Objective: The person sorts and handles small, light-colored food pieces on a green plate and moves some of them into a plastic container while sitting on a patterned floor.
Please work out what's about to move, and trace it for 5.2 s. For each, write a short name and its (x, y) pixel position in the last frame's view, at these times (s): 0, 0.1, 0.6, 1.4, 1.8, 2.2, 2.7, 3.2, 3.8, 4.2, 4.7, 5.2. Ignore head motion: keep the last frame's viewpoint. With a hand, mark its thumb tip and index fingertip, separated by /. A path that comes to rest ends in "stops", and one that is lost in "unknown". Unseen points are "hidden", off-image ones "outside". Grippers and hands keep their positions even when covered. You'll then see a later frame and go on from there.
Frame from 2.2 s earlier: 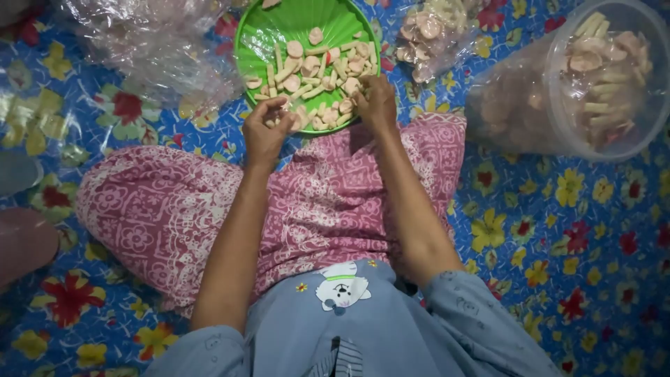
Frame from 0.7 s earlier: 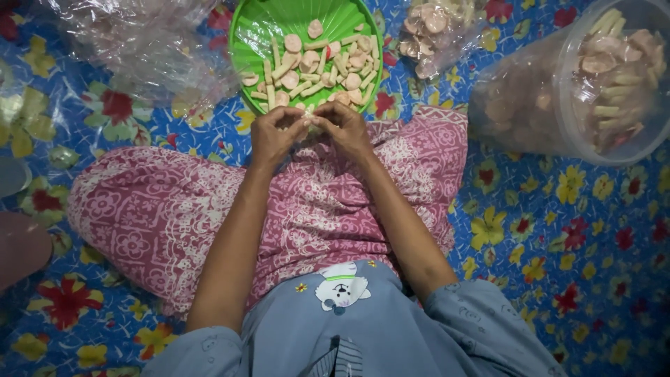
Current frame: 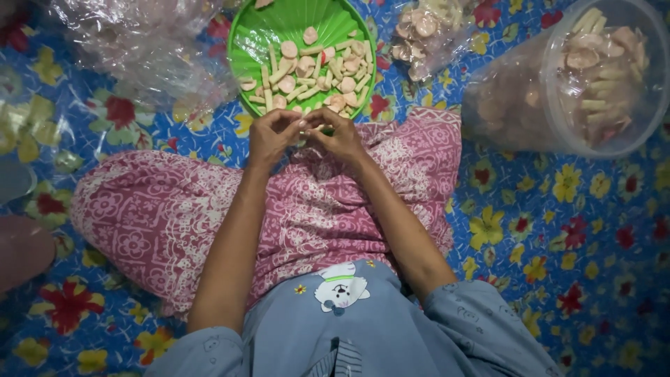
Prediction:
small clear plastic snack bag: (303, 138) (303, 138) (303, 141) (298, 134) (385, 37) (430, 19) stops
small clear plastic snack bag: hidden hidden hidden hidden hidden hidden hidden hidden hidden (192, 74) (195, 88) (294, 116)
left hand: (303, 123)/(300, 115) (304, 126)/(300, 118) (303, 131)/(299, 127) (287, 115)/(292, 126) (273, 109)/(276, 102) (280, 114)/(277, 104) (211, 101)/(201, 88) (186, 88)/(178, 76) (241, 81)/(218, 62) (211, 82)/(214, 83) (212, 93)/(209, 93) (306, 126)/(307, 121)
right hand: (300, 135)/(299, 119) (301, 136)/(300, 119) (304, 137)/(304, 126) (304, 138)/(307, 136) (399, 52)/(416, 40) (403, 69)/(414, 57) (317, 124)/(316, 115) (318, 124)/(317, 117) (313, 125)/(314, 115) (315, 125)/(316, 116) (312, 127)/(312, 116) (310, 129)/(305, 117)

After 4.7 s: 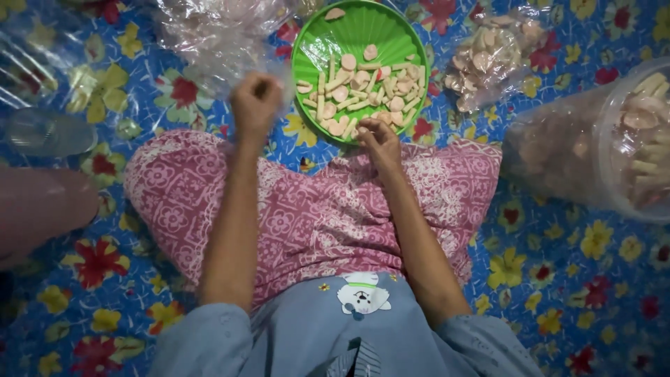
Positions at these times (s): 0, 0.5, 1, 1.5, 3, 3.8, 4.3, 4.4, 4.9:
small clear plastic snack bag: (264, 80) (346, 120) (353, 131) (350, 131) (354, 115) (331, 99) (347, 125) stops
left hand: (277, 86)/(276, 87) (357, 132)/(358, 127) (357, 141)/(357, 132) (344, 127)/(342, 129) (347, 119)/(342, 106) (326, 109)/(317, 97) (340, 132)/(337, 118) stops
right hand: (359, 134)/(360, 124) (358, 136)/(356, 124) (357, 137)/(358, 129) (355, 133)/(359, 128) (381, 122)/(374, 108) (364, 109)/(362, 101) (359, 134)/(362, 122) stops

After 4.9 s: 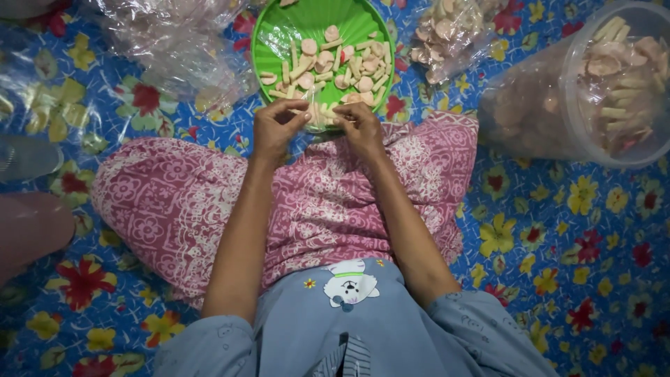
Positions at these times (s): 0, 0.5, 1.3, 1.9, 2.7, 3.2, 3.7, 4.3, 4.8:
small clear plastic snack bag: (320, 113) (321, 113) (322, 107) (296, 94) (300, 104) (317, 119) (319, 118) (317, 113) (309, 109)
left hand: (312, 119)/(307, 105) (317, 119)/(313, 107) (318, 119)/(320, 102) (293, 97)/(284, 74) (299, 105)/(291, 79) (314, 127)/(312, 104) (313, 124)/(307, 94) (315, 117)/(287, 77) (313, 117)/(287, 78)
right hand: (334, 122)/(335, 110) (332, 120)/(332, 110) (329, 112)/(333, 106) (330, 89)/(324, 73) (332, 107)/(334, 100) (325, 125)/(325, 117) (327, 120)/(331, 115) (329, 115)/(331, 109) (315, 113)/(323, 94)

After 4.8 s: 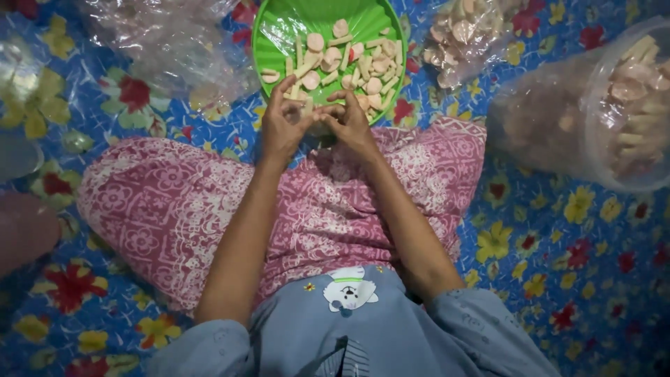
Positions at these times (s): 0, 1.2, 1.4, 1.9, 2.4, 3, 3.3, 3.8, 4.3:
left hand: (318, 120)/(292, 79) (305, 107)/(290, 89) (306, 111)/(293, 92) (315, 119)/(300, 105) (320, 126)/(304, 114) (324, 121)/(311, 113) (324, 111)/(310, 91) (324, 116)/(315, 101) (329, 129)/(316, 122)
right hand: (320, 117)/(329, 97) (331, 107)/(332, 95) (332, 120)/(333, 111) (334, 121)/(336, 113) (331, 121)/(332, 115) (332, 119)/(332, 111) (335, 109)/(328, 103) (339, 100)/(329, 100) (328, 118)/(326, 114)

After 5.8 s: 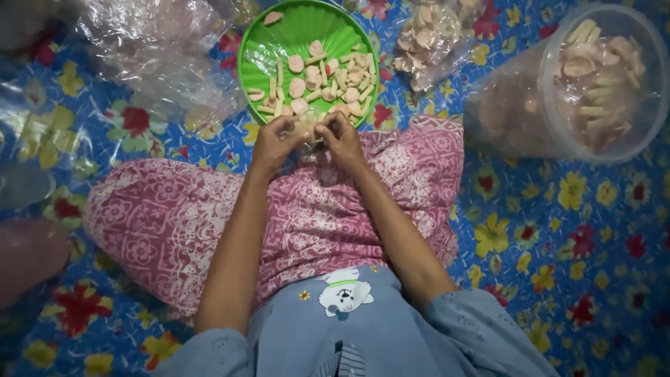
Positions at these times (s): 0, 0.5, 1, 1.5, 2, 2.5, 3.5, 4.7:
small clear plastic snack bag: (307, 131) (304, 121) (304, 121) (301, 123) (300, 144) (302, 145) (351, 66) (436, 25)
left hand: (309, 138)/(300, 123) (307, 134)/(293, 110) (298, 117)/(293, 112) (305, 132)/(291, 110) (304, 135)/(294, 119) (299, 134)/(294, 129) (264, 114)/(265, 103) (204, 111)/(183, 100)
right hand: (317, 129)/(321, 125) (313, 129)/(324, 111) (316, 121)/(323, 104) (308, 127)/(310, 118) (306, 142)/(303, 137) (308, 146)/(307, 140) (375, 73)/(388, 64) (323, 125)/(321, 115)

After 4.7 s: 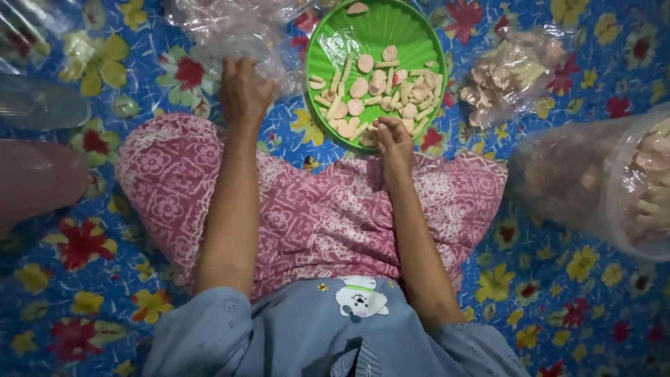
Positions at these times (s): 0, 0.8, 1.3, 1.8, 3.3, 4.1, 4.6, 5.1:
small clear plastic snack bag: hidden hidden (254, 73) (261, 92) (294, 67) (342, 91) (345, 108) (356, 120)
stack of empty clear plastic bags: (251, 58) (260, 56) (256, 74) (261, 94) (256, 75) stops
left hand: (269, 82)/(255, 65) (228, 33)/(231, 29) (212, 44)/(210, 37) (225, 74)/(225, 67) (210, 58)/(205, 46) (257, 87)/(252, 80) (344, 118)/(319, 75) (343, 115)/(344, 88)
right hand: (380, 130)/(381, 119) (379, 129)/(381, 121) (382, 130)/(382, 122) (304, 122)/(299, 107) (332, 84)/(333, 88) (353, 111)/(357, 106) (363, 128)/(362, 122) (364, 141)/(362, 135)

